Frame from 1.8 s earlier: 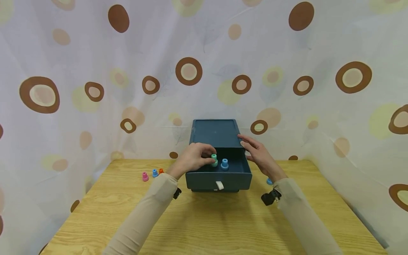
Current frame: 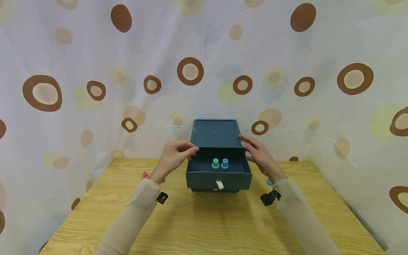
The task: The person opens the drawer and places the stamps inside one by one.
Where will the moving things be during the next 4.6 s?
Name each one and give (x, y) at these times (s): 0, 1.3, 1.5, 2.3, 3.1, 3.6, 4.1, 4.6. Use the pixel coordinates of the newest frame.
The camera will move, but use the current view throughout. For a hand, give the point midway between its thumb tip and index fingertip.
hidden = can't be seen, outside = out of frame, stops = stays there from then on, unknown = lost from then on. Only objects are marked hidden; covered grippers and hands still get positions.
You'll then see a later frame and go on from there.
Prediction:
left hand: (202, 149) (176, 163) (171, 165) (157, 168) (152, 171) (150, 169) (153, 170) (154, 171)

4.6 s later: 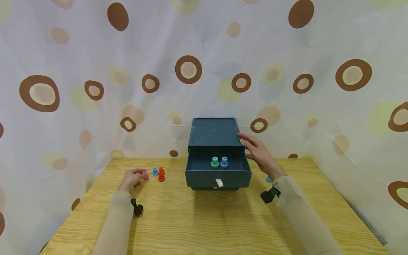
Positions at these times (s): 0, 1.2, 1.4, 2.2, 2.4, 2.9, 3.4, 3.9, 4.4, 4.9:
pink stamp: (145, 175) (141, 172) (142, 171) (155, 163) (160, 161) (167, 157) (173, 152) (180, 150) (185, 146) (199, 150)
left hand: (154, 171) (150, 168) (152, 166) (164, 159) (169, 158) (176, 154) (181, 148) (188, 145) (193, 142) (205, 146)

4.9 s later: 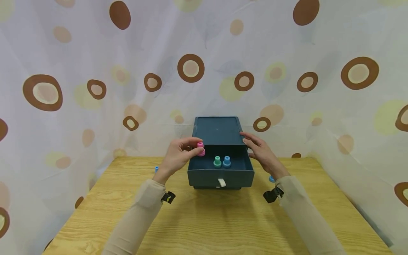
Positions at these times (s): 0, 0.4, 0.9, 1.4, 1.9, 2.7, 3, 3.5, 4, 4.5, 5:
pink stamp: (201, 149) (204, 151) (205, 156) (207, 158) (206, 163) stops
left hand: (207, 146) (211, 148) (213, 151) (214, 154) (213, 154) (209, 153) (209, 159) (214, 175) (224, 181) (230, 183) (230, 174)

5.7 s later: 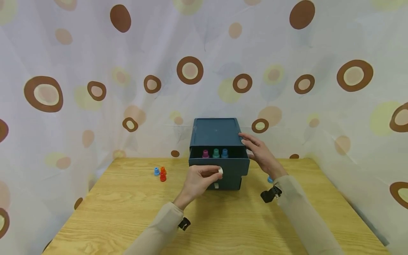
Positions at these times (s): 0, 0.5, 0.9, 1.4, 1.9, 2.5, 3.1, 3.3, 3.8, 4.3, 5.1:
dark blue drawer with white pull tab: (219, 164) (219, 163) (218, 162) (218, 160) (218, 157) (218, 154) stops
left hand: (226, 170) (226, 170) (225, 168) (224, 166) (224, 163) (224, 158) (224, 156) (224, 157) (221, 167) (223, 170) (223, 174)

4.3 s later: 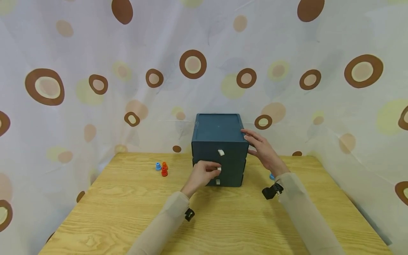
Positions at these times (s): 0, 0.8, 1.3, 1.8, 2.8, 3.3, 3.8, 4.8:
dark blue drawer with white pull tab: (219, 166) (220, 169) (220, 172) (220, 176) (221, 180) stops
left hand: (226, 167) (225, 171) (226, 176) (226, 182) (227, 187) (227, 190) (227, 191) (219, 185)

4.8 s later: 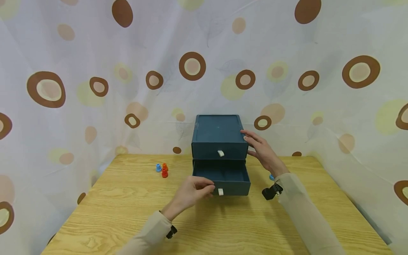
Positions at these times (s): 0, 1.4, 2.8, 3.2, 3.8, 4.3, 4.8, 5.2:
left hand: (219, 185) (188, 166) (170, 165) (172, 167) (174, 169) (175, 171) (176, 168) (179, 166)

